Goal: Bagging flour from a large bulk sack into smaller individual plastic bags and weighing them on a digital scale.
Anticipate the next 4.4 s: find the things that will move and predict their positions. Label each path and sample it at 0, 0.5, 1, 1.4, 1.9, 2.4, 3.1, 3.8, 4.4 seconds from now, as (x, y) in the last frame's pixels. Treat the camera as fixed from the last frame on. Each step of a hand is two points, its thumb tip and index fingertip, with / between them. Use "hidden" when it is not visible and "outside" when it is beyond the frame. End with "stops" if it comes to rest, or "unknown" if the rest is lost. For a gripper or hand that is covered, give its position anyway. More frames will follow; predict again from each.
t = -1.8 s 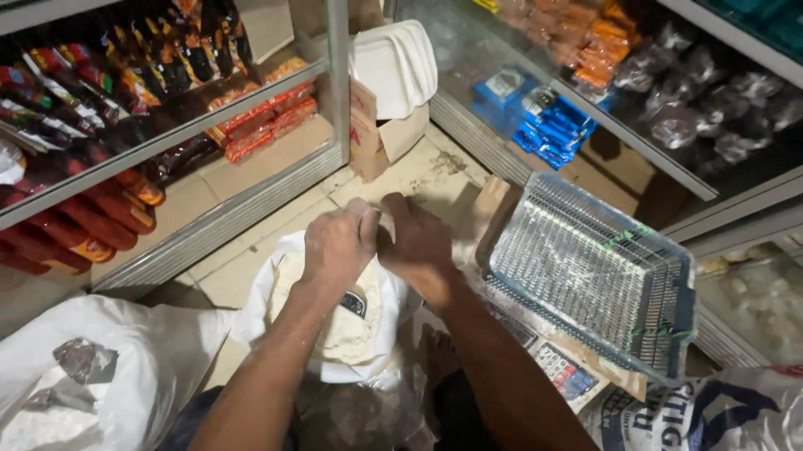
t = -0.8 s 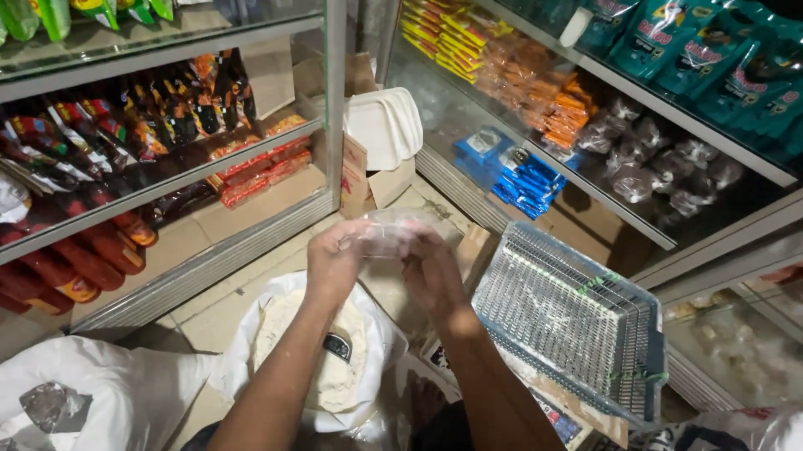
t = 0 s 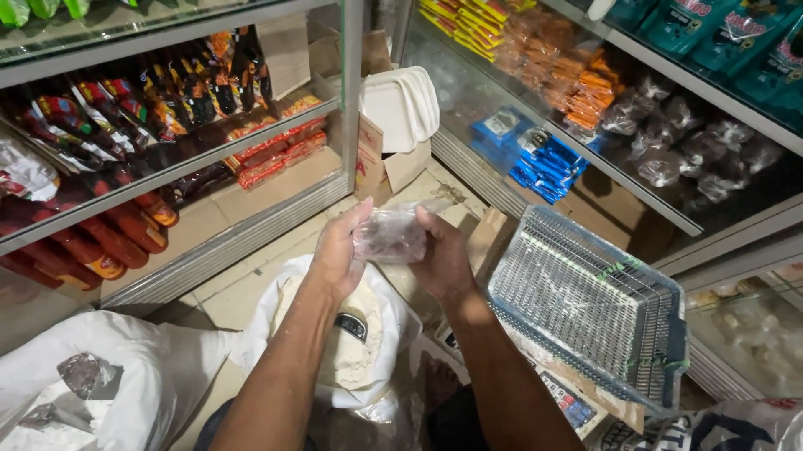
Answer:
small clear plastic bag: (389, 234) (389, 216) (365, 222) (353, 249) (313, 256) (260, 268) (269, 272) (271, 275) (302, 277)
metal flour scoop: (350, 326) (350, 326) (350, 326) (350, 326) (350, 326) (328, 310) (326, 312) (327, 309) (350, 239)
left hand: (368, 194)/(381, 208) (410, 236)/(388, 230) (346, 221)/(328, 208) (348, 267)/(346, 238) (287, 247)/(280, 237) (232, 255)/(239, 252) (239, 264)/(241, 258) (253, 265)/(248, 269) (282, 268)/(278, 273)
right hand: (413, 211)/(408, 217) (414, 219)/(421, 225) (389, 236)/(385, 234) (378, 257)/(371, 244) (339, 252)/(339, 235) (338, 310)/(338, 311) (339, 320)/(347, 298) (330, 318)/(337, 305) (373, 236)/(378, 227)

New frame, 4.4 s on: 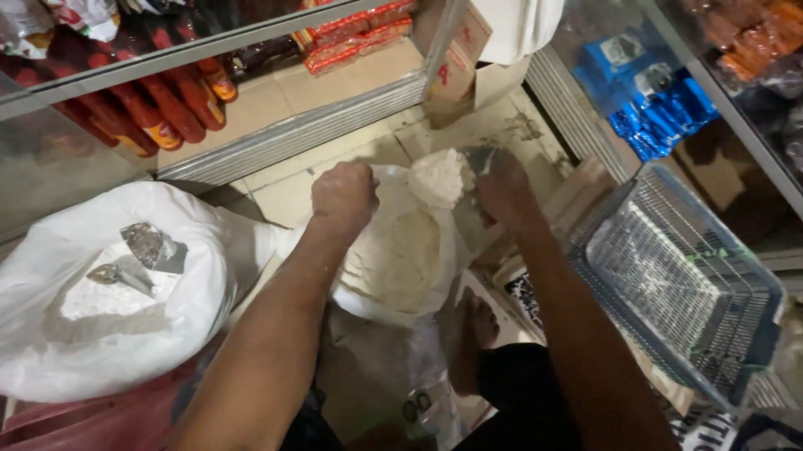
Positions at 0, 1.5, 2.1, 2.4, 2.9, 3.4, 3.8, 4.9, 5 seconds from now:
metal flour scoop: (457, 172) (464, 180) (420, 243) (417, 255) hidden hidden hidden (436, 236) (450, 226)
left hand: (367, 186)/(362, 190) (355, 191)/(355, 198) (366, 186)/(368, 188) (370, 177)/(368, 183) (369, 179)/(369, 185) (370, 176)/(368, 180) (370, 180)/(370, 180) (378, 174)/(380, 179) (382, 175)/(384, 176)
right hand: (479, 173)/(483, 163) (480, 186)/(483, 160) (435, 251)/(431, 233) (428, 263)/(429, 249) (420, 235)/(421, 221) (415, 235)/(413, 219) (414, 234)/(414, 224) (447, 229)/(450, 220) (461, 227)/(466, 214)

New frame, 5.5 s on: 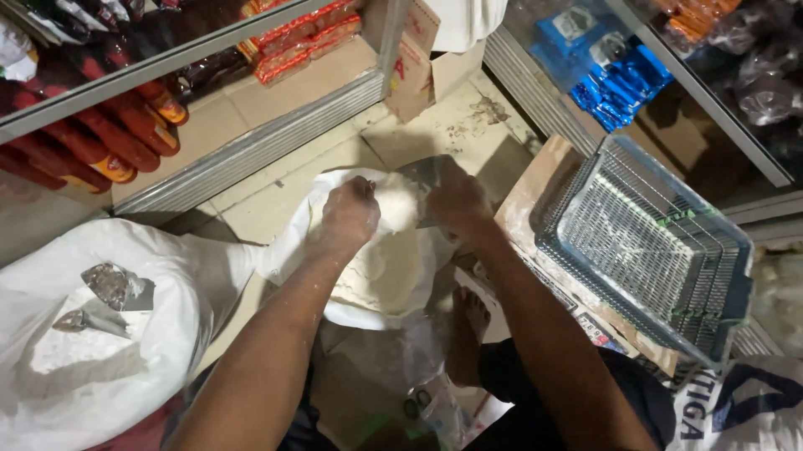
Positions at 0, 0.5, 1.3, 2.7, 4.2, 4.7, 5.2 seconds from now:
small clear plastic bag: (386, 208) (389, 213) (355, 205) (367, 210) (356, 211) (355, 197) (371, 202)
metal flour scoop: (418, 188) (394, 175) (407, 224) (422, 202) (389, 220) (357, 246) (429, 216)
left hand: (369, 186)/(369, 197) (378, 193)/(375, 202) (331, 193)/(334, 201) (348, 201)/(347, 206) (335, 190)/(327, 201) (341, 174)/(336, 184) (350, 192)/(347, 195)
right hand: (430, 199)/(434, 156) (413, 185)/(409, 168) (426, 227)/(427, 210) (433, 204)/(438, 177) (407, 224)/(411, 210) (363, 250)/(370, 238) (425, 199)/(433, 194)

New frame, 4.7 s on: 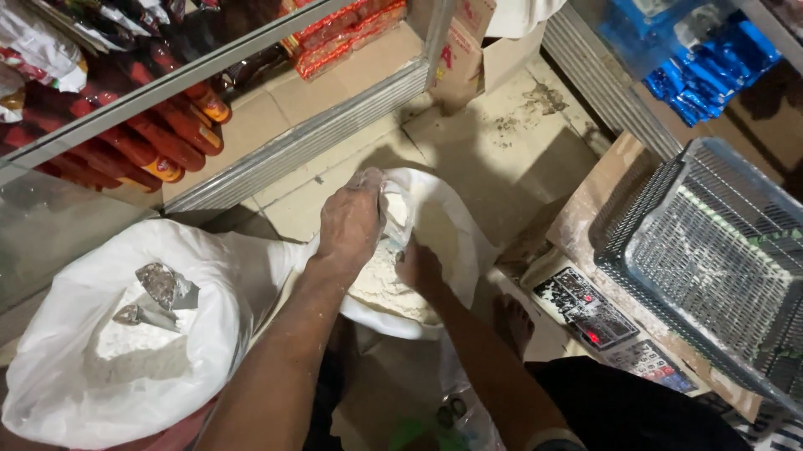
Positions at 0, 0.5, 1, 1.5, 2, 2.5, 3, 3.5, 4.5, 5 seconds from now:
small clear plastic bag: (395, 210) (412, 214) (430, 226) (434, 229) (412, 215) (409, 212) (405, 217) (429, 229) (409, 234) (398, 233)
metal flour scoop: (395, 247) (475, 230) (461, 188) (444, 195) (443, 266) (407, 258) (451, 258) (468, 206) (467, 207) (418, 255)
left hand: (381, 186)/(376, 195) (390, 203)/(388, 205) (408, 214)/(411, 213) (408, 212)/(408, 209) (391, 210)/(387, 203) (384, 209)/(384, 204) (376, 211)/(380, 208) (405, 220)/(403, 219) (388, 227)/(384, 226) (372, 219)/(369, 223)
right hand: (401, 252)/(409, 238) (472, 214)/(480, 204) (471, 213)/(476, 190) (471, 211)/(477, 175) (461, 273)/(466, 256) (403, 264)/(414, 258) (462, 267)/(469, 248) (484, 224)/(489, 199) (490, 223)/(495, 200) (417, 264)/(426, 249)

